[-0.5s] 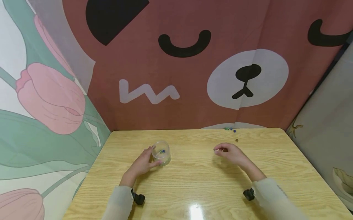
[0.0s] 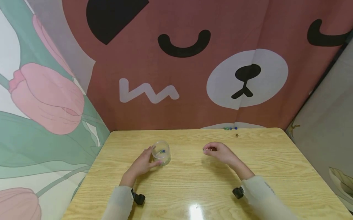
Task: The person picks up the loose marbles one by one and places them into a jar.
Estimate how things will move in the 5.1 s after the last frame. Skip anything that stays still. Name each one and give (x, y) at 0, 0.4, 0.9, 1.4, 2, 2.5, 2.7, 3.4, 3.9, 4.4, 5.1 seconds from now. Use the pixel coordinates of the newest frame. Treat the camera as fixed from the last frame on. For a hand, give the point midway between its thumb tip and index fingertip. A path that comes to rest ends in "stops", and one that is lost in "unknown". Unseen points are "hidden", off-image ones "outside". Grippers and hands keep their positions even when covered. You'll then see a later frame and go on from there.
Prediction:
clear green marble: (204, 150) (194, 150) (186, 149) (178, 147) (172, 145) (167, 145) (165, 146) (162, 149) (161, 152) stops
right hand: (205, 151) (195, 151) (187, 149) (178, 147) (172, 147) (167, 147) (166, 147) (164, 150) (166, 148) (176, 143) (196, 138)

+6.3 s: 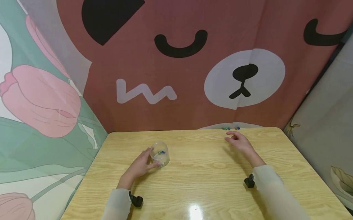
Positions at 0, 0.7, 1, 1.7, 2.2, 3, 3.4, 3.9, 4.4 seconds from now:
right hand: (227, 135) (239, 131) (241, 129) (241, 129) (241, 129) (239, 129) (239, 130) (240, 131) (241, 128)

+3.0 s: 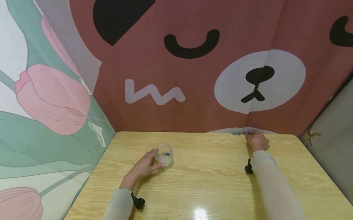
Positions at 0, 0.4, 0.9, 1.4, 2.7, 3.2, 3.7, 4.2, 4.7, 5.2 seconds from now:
blue marble: (249, 133) (248, 133) hidden hidden (236, 143) (227, 149) (215, 150) (203, 151) (194, 151) (185, 151)
right hand: (251, 135) (250, 135) (251, 137) (253, 134) (238, 144) (228, 151) (215, 152) (204, 153) (194, 153) (185, 153)

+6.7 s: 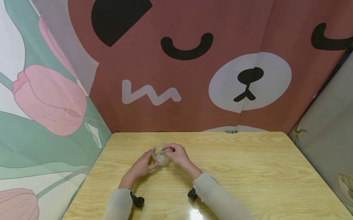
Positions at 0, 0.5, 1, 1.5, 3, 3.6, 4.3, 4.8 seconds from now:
blue marble: (163, 150) (158, 162) stops
right hand: (164, 152) (164, 151) (164, 151) (170, 146) (218, 134) (231, 134) (238, 134) (239, 133)

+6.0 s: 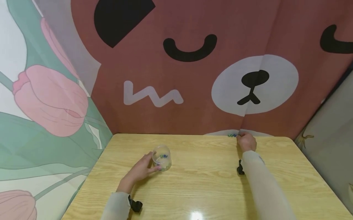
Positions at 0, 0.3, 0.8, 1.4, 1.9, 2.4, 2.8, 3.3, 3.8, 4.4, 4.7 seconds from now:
amber marble: (238, 136) (238, 136) (239, 136) (240, 137) (237, 138) (233, 143) (227, 150) (218, 156) (210, 158) (192, 156) (184, 154)
right hand: (242, 137) (242, 137) (242, 137) (243, 137) (239, 137) (234, 143) (227, 150) (218, 156) (210, 159) (193, 157) (184, 156)

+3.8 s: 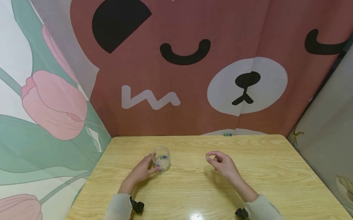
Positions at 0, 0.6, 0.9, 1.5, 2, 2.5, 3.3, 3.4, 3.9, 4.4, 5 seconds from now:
amber marble: (207, 156) (190, 155) (182, 154) (171, 152) (167, 152) (164, 153) (161, 157) (160, 157) stops
right hand: (207, 157) (191, 156) (182, 155) (171, 153) (167, 152) (164, 153) (163, 153) (163, 153) (171, 147) (183, 143) (201, 140)

